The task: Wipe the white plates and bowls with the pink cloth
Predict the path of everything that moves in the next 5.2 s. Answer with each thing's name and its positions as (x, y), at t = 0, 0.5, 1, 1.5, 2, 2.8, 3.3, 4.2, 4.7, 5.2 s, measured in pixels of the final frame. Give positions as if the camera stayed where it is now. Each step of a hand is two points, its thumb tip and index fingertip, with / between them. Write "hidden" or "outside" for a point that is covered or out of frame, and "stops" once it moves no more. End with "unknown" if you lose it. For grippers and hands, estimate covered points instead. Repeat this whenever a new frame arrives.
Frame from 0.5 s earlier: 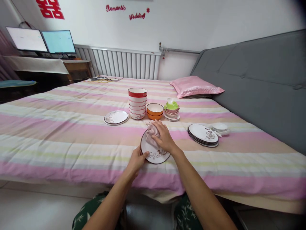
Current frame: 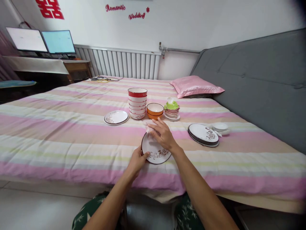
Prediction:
pink cloth: (151, 128) (162, 130) (166, 136) (160, 132) (156, 135) (167, 131) (163, 131) (164, 133) (170, 130) (161, 133)
white floral plate with dark rim: (156, 147) (160, 146) (156, 146) (147, 137) (143, 128) (152, 134) (149, 139) (149, 126) (153, 131) (146, 126)
left hand: (151, 152)/(150, 145) (153, 153)/(152, 144) (150, 152)/(149, 148) (142, 145)/(140, 141) (142, 140)/(138, 135) (145, 140)/(143, 141) (143, 140)/(141, 148) (153, 139)/(150, 141) (149, 137)/(145, 146) (143, 133)/(145, 142)
right hand: (151, 132)/(149, 123) (156, 133)/(159, 130) (163, 131)/(163, 135) (161, 127)/(160, 130) (154, 132)/(153, 132) (164, 128)/(164, 127) (160, 128)/(159, 128) (160, 129)/(159, 128) (166, 126)/(163, 126) (158, 129)/(155, 129)

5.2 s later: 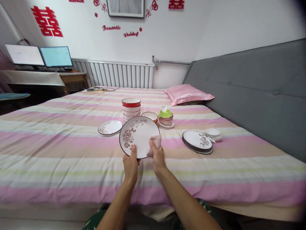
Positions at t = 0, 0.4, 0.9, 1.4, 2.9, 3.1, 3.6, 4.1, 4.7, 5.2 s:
pink cloth: (154, 144) (159, 143) (162, 138) (149, 148) (150, 148) (144, 151) (161, 140) (169, 150) (166, 148) (166, 148)
white floral plate with dark rim: (140, 137) (144, 138) (145, 140) (138, 135) (139, 137) (133, 136) (105, 141) (99, 138) (109, 126) (110, 128)
left hand: (136, 145)/(139, 154) (145, 149)/(145, 160) (143, 149)/(143, 163) (141, 146)/(145, 157) (140, 145)/(142, 147) (133, 144)/(134, 142) (110, 147)/(113, 150) (102, 144)/(104, 146) (108, 126)/(109, 127) (112, 128)/(113, 130)
right hand: (151, 140)/(149, 140) (156, 138)/(154, 138) (157, 136)/(156, 137) (145, 144)/(143, 152) (145, 145)/(143, 151) (140, 148)/(138, 146) (165, 137)/(162, 139) (171, 146)/(171, 151) (168, 145)/(169, 152) (168, 145)/(169, 150)

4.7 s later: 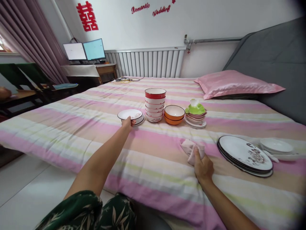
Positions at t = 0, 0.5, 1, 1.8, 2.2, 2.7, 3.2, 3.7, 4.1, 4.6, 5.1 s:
pink cloth: (191, 150) (191, 150) (192, 149) (196, 143) (196, 143) (198, 147) (199, 151) (172, 147) (171, 144) (155, 150) (176, 151)
white floral plate with dark rim: (245, 153) (245, 153) (245, 153) (251, 144) (249, 146) (230, 130) (165, 153) stops
left hand: (130, 114)/(130, 116) (133, 117)/(134, 119) (133, 119)/(134, 122) (263, 168)/(265, 154) (257, 162)/(260, 157) (235, 151)/(245, 144) (161, 167)/(169, 164) (146, 146)/(147, 151) (156, 150)/(156, 149) (149, 143)/(159, 147) (156, 145)/(159, 146)
right hand: (196, 148)/(195, 155) (195, 148)/(195, 152) (195, 147)/(195, 152) (199, 143)/(193, 141) (202, 142)/(195, 142) unknown

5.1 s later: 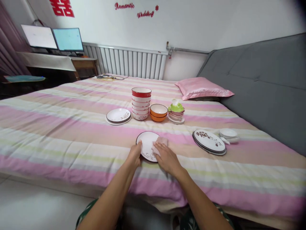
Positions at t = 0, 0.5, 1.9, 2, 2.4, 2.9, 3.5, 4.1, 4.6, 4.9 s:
pink cloth: (161, 144) (162, 129) (160, 133) (160, 134) (161, 136) (158, 135) (154, 139) (152, 139) (155, 139) (171, 132)
white floral plate with dark rim: (150, 146) (154, 143) (158, 148) (156, 148) (151, 146) (144, 138) (141, 132) (141, 132) (146, 128) (156, 131)
left hand: (143, 141)/(146, 142) (146, 134)/(150, 139) (147, 132)/(151, 139) (147, 132)/(150, 140) (141, 130)/(144, 138) (131, 128)/(136, 132) (123, 130)/(129, 129) (123, 131)/(129, 130) (133, 131)/(139, 132) (148, 137)/(149, 142)
right hand: (155, 153)/(153, 143) (161, 132)/(163, 119) (157, 128)/(159, 121) (155, 133)/(158, 124) (156, 129)/(157, 130) (157, 127)/(155, 130) (153, 133)/(151, 134) (152, 131)/(151, 131) (153, 133)/(155, 131) (168, 125)/(167, 124)

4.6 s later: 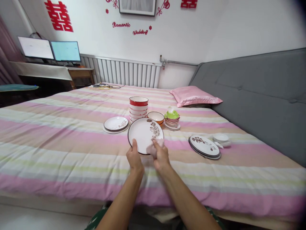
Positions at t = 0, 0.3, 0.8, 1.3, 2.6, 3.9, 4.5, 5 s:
pink cloth: (155, 146) (170, 138) (163, 140) (161, 142) (157, 143) (165, 139) (162, 143) (170, 145)
white floral plate with dark rim: (146, 136) (155, 138) (150, 137) (149, 133) (146, 133) (150, 139) (150, 135) (154, 148)
left hand: (134, 139)/(139, 140) (148, 144)/(148, 150) (149, 142)/(147, 144) (154, 142)/(152, 141) (149, 142)/(147, 139) (147, 143)/(146, 148) (154, 144)/(153, 145) (153, 157)/(152, 162)
right hand: (153, 140)/(154, 139) (166, 133)/(166, 131) (161, 133)/(159, 133) (158, 136)/(158, 136) (155, 137)/(152, 138) (161, 133)/(158, 134) (158, 137)/(157, 137) (164, 138)/(162, 139)

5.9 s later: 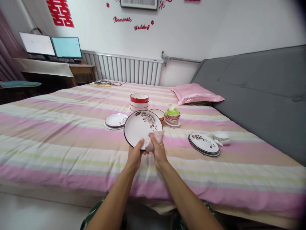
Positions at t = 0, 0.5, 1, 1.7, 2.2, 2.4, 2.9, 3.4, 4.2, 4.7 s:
pink cloth: (155, 140) (162, 139) (172, 139) (155, 142) (152, 146) (153, 143) (167, 137) (152, 147) (164, 133) (151, 146)
white floral plate with dark rim: (143, 130) (137, 127) (149, 133) (151, 135) (148, 134) (149, 134) (158, 141) (157, 140) (156, 139) (142, 133)
left hand: (145, 138)/(145, 138) (141, 137)/(142, 138) (150, 142)/(151, 144) (151, 144)/(151, 145) (148, 142)/(148, 146) (149, 143)/(150, 146) (158, 150)/(156, 154) unknown
right hand: (151, 135)/(149, 135) (164, 136)/(158, 135) (169, 140)/(171, 133) (158, 148)/(150, 139) (153, 154)/(147, 148) (157, 149)/(150, 143) (168, 139)/(164, 132) (154, 153)/(147, 147) (165, 134)/(162, 129) (150, 147)/(146, 144)

